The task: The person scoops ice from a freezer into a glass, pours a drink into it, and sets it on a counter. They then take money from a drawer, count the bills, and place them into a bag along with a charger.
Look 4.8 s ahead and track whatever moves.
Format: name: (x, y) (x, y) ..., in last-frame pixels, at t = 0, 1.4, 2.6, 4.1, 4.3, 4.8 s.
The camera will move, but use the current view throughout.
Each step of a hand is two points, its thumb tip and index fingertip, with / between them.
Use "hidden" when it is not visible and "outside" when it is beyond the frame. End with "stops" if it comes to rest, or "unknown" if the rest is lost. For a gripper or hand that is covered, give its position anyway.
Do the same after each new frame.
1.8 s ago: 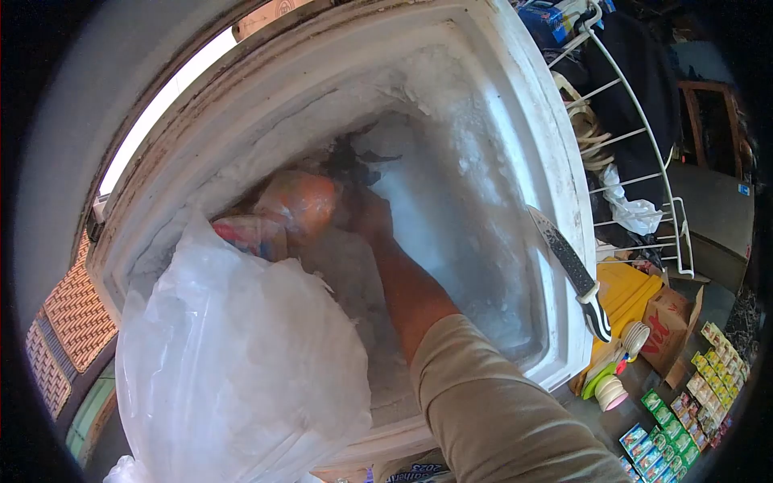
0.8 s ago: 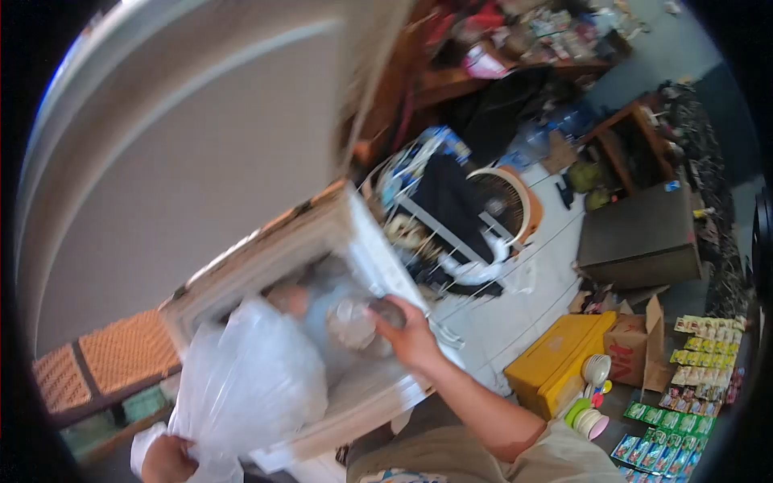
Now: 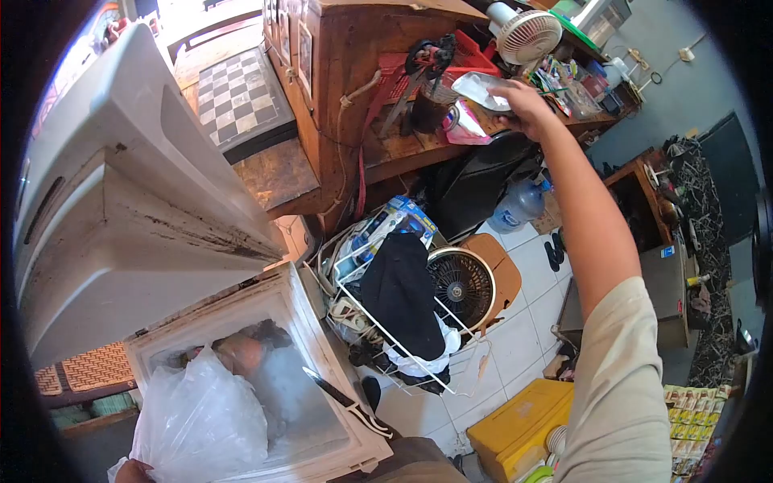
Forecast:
metal ice scoop: (481, 89) (471, 67) hidden (305, 366) (307, 368) hidden
left hand: (148, 474)/(149, 478) outside/(153, 473) outside/(153, 481) outside/(143, 470) stops
right hand: (488, 91)/(491, 85) (493, 66)/(493, 46) (292, 369)/(286, 366) (303, 366)/(301, 363) (299, 365)/(298, 362) (305, 368)/(301, 363)

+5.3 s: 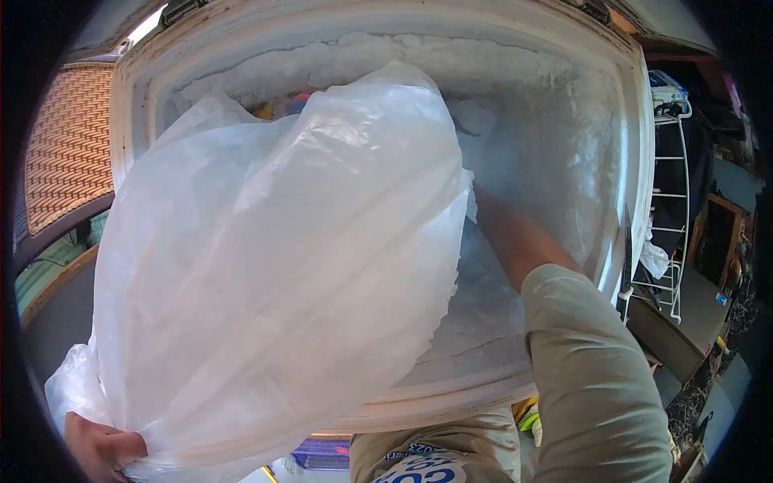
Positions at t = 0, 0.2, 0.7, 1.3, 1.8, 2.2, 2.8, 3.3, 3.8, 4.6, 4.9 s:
large translucent plastic ice bag: (290, 260) (287, 260) (274, 255) (281, 270) (286, 278) (280, 254) (253, 243) (257, 242) (260, 246) (452, 409) (355, 431)
metal ice scoop: hidden hidden hidden (452, 245) (675, 325) (746, 227) hidden hidden hidden hidden (712, 341)
left hand: (113, 466)/(129, 434) (112, 467)/(125, 436) (108, 464)/(122, 431) (134, 465)/(131, 432) (147, 453)/(136, 408) (136, 434)/(122, 389) (128, 407)/(128, 385) (125, 402)/(130, 397) (141, 418)/(126, 391) outside unknown
right hand: (451, 223)/(441, 212) (446, 228)/(436, 218) (413, 228)/(406, 218) (457, 237)/(449, 200) (695, 322)/(690, 262) (750, 243)/(750, 211) unknown

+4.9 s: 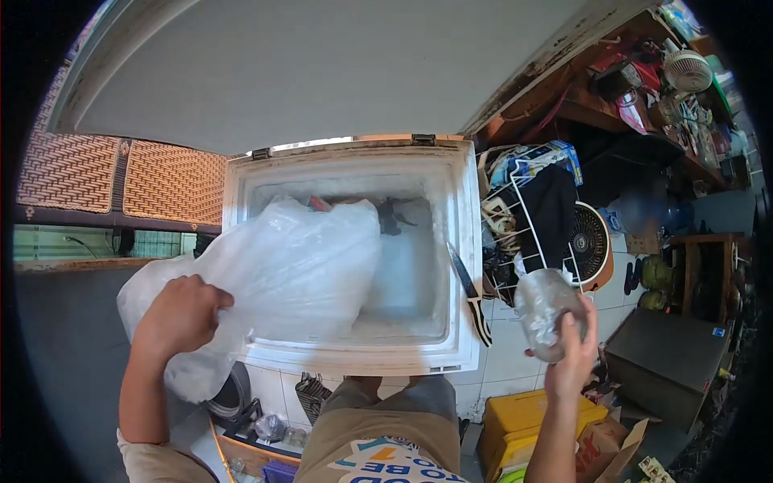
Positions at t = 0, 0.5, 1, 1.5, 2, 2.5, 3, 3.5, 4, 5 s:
large translucent plastic ice bag: (287, 272) (274, 272) (299, 259) (354, 257) (349, 242) (331, 285) (375, 298) (376, 291) (367, 294) (341, 288)
metal ice scoop: (547, 312) (412, 301) (464, 328) (483, 353) (423, 370) (381, 341) (402, 361) (426, 381) (398, 386) (362, 374)
left hand: (207, 318)/(222, 309) (178, 332)/(192, 319) (211, 285)/(224, 273) (332, 285)/(347, 280) (364, 301)/(373, 269) (324, 306)/(323, 269) (266, 251)/(256, 235) (363, 267)/(368, 256) (369, 280)/(370, 263) (324, 319)/(332, 293)
right hand: (566, 316)/(570, 295) (427, 311)/(425, 283) (494, 334)/(492, 309) (514, 356)/(515, 333) (442, 355)/(441, 346) (371, 348)/(367, 334) (446, 375)/(448, 369) (422, 376)/(419, 360) (407, 383)/(404, 368) (365, 364)/(365, 352)

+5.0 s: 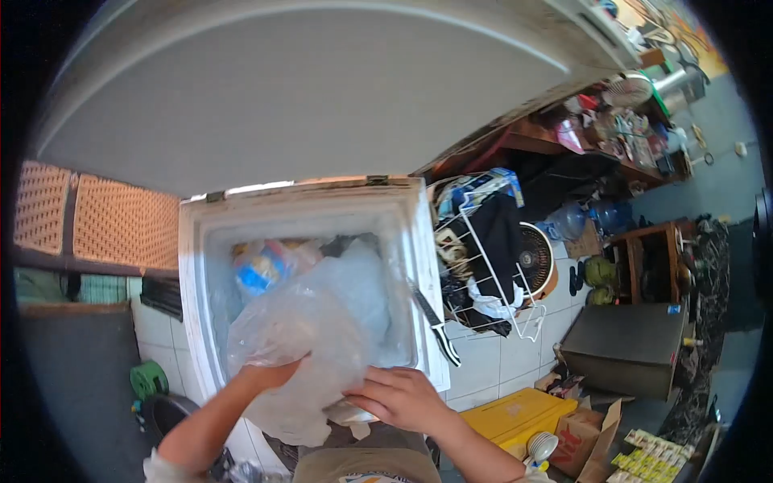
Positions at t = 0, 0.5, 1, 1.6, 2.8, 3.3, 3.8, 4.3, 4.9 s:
large translucent plastic ice bag: (314, 332) (287, 336) (313, 299) stops
metal ice scoop: (348, 411) (328, 399) hidden hidden (306, 312) stops
clump of frozen ice cubes: (287, 338) (156, 334) (264, 311) (320, 336) (300, 359) (313, 331) (304, 346) (280, 336) (296, 338)
short black ice-breaking bar: hidden hidden hidden hidden (538, 123) (437, 323) (327, 379) (355, 359) (321, 315)
left hand: (298, 364)/(302, 337) (116, 345)/(107, 310) (214, 316)/(218, 291) (284, 341)/(337, 302) (271, 372)/(291, 347) (277, 352)/(290, 338) (279, 359)/(299, 347) (255, 343)/(274, 334) (279, 337)/(289, 335)
right hand: (357, 401)/(355, 390) (337, 381)/(338, 375) (315, 319)/(315, 295) (395, 316)/(399, 254) (530, 126)/(542, 123) (448, 320)/(435, 312) (323, 381)/(338, 375) (362, 360)/(347, 361) (330, 294)/(332, 299)

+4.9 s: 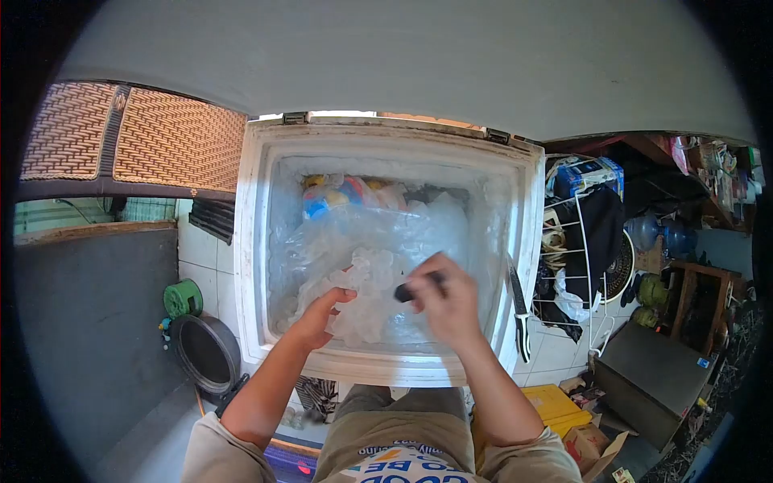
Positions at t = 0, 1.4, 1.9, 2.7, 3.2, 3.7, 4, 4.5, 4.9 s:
clump of frozen ice cubes: (365, 296) (348, 314) (361, 314) (399, 298) (418, 289) (392, 299) (386, 296) (384, 291) (381, 287)
short black ice-breaking bar: (418, 287) (399, 286) (442, 286) (470, 288) (477, 299) (495, 290) (414, 286) (462, 257) (465, 270)
left hand: (348, 293)/(356, 289) (349, 302)/(355, 303) (353, 293)/(365, 291) (379, 301)/(376, 272) (398, 300)/(413, 269) (390, 275)/(395, 260) (387, 267)/(383, 267) (378, 260)/(400, 266) (375, 257)/(397, 263)
right hand: (436, 264)/(435, 270) (418, 272)/(417, 269) (448, 276)/(443, 276) (471, 278)/(464, 281) (481, 288)/(473, 290) (458, 277)/(458, 274) (435, 279)/(431, 278) (460, 255)/(462, 251) (404, 280)/(403, 273)

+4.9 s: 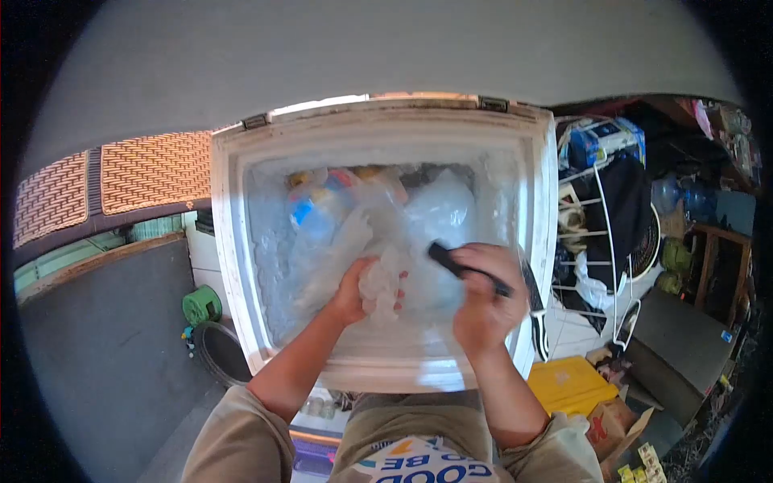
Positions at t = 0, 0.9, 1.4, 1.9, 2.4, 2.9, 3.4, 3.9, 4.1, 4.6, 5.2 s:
short black ice-breaking bar: (467, 269) (430, 269) (470, 283) (665, 319) (679, 79) hidden hidden hidden hidden hidden hidden
glass mug of light brown drink with green straw: hidden hidden hidden (724, 119) (724, 119) (724, 119) (723, 117) (748, 200) (746, 280) (572, 370) (511, 371)
left hand: (370, 256)/(397, 258) (377, 258)/(400, 263) (382, 269)/(389, 259) (360, 302)/(391, 288) (385, 308)/(397, 290) (377, 309)/(379, 291) (356, 328)/(353, 309) (364, 300)/(371, 288) (376, 293)/(381, 277) (337, 295)/(342, 272) (386, 233)/(385, 222)
right hand: (398, 286)/(397, 279) (392, 286)/(395, 282) (469, 272)/(463, 273) (697, 292)/(676, 297) (672, 83)/(680, 79) (732, 158)/(739, 168) (718, 114)/(727, 124) (749, 227)/(754, 211) (736, 300)/(738, 290) (542, 404)/(585, 363) (479, 400)/(523, 366)

